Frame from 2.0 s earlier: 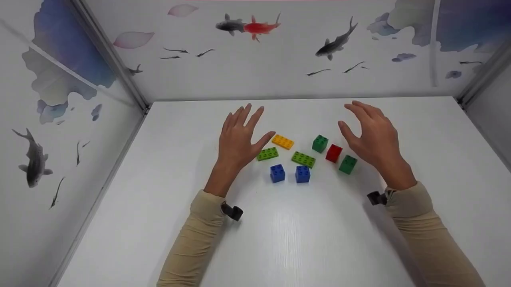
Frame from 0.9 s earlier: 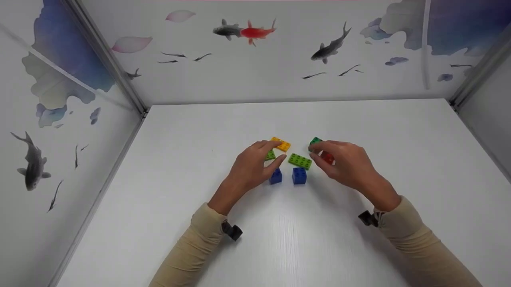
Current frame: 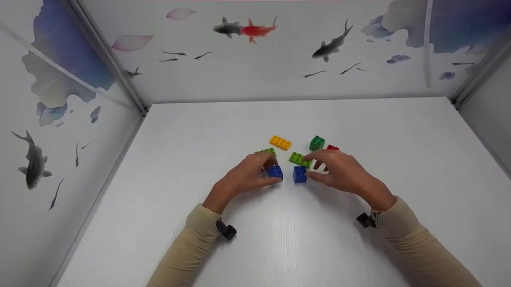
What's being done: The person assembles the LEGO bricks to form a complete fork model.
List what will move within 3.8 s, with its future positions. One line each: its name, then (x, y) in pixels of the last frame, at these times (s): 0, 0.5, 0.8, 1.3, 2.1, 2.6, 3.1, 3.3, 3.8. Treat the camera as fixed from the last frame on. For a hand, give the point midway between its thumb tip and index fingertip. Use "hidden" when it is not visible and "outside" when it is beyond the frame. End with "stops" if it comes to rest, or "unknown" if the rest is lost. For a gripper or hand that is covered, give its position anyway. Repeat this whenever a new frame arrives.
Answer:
blue square brick: (275, 173) (279, 173) (279, 174) (282, 174) (287, 177) stops
left hand: (283, 174) (286, 176) (286, 176) (288, 176) (293, 180) stops
right hand: (308, 171) (306, 175) (305, 176) (304, 172) (301, 170) (299, 172) stops

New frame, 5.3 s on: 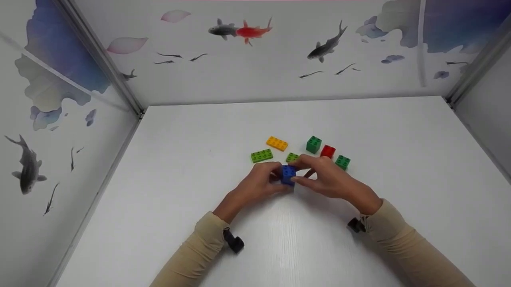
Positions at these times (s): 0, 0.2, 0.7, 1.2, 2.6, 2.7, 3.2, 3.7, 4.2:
blue square brick: (287, 180) (287, 181) (288, 180) (279, 169) (277, 162) stops
blue square brick: (288, 173) (288, 174) (288, 172) (279, 162) (277, 153) stops
lime green flat plate: (262, 155) (262, 155) (262, 155) (262, 155) (259, 156) (258, 156) (255, 163) (267, 178) (277, 177)
lime green flat plate: (294, 159) (294, 159) (294, 159) (294, 159) (302, 170) (301, 170) (303, 172) stops
left hand: (293, 182) (294, 182) (294, 181) (284, 171) (264, 157) (262, 157) (257, 164) (267, 181) (277, 180)
right hand: (294, 176) (294, 176) (295, 175) (306, 171) (309, 175) (307, 175) (310, 174) (309, 178) (311, 179)

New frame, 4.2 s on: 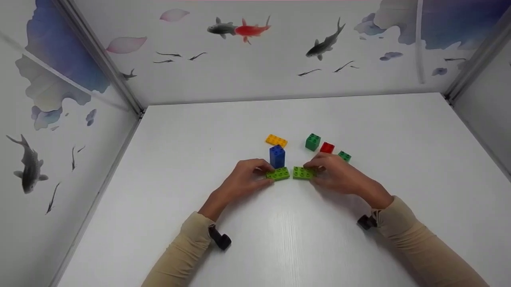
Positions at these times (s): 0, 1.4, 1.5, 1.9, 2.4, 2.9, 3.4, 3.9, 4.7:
green square brick: (343, 157) (343, 157) (343, 157) (343, 157) (343, 157) (343, 157) (339, 160) (327, 162) (312, 168)
right hand: (310, 176) (308, 176) (308, 176) (310, 173) (329, 152) (341, 154) (340, 160) (331, 162) (316, 169)

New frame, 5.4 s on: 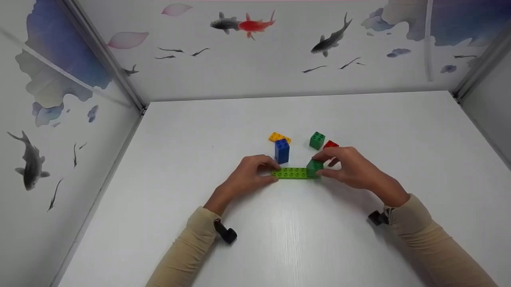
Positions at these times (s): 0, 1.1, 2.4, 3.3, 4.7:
right hand: (319, 170) (315, 170) (313, 170) (330, 153) (331, 153)

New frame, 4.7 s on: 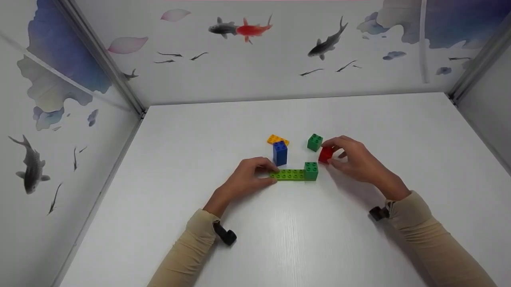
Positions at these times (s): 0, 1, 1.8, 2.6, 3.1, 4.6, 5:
red square brick: (326, 154) (315, 150) (303, 150) (295, 162) (293, 169) stops
right hand: (329, 155) (321, 151) (310, 152) (300, 164) (298, 172) stops

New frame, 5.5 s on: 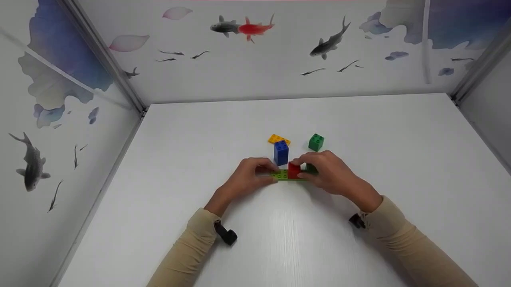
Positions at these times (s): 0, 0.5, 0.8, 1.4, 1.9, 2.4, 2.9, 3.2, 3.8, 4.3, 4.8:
green square brick: (316, 142) (316, 142) (316, 142) (316, 142) (316, 142) (316, 142) (316, 144) (319, 146) (321, 151) (314, 146) (302, 146)
right hand: (300, 173) (299, 174) (300, 174) (299, 174) (305, 158) (314, 151) (318, 151) (321, 151) (323, 151) (318, 146) (306, 148)

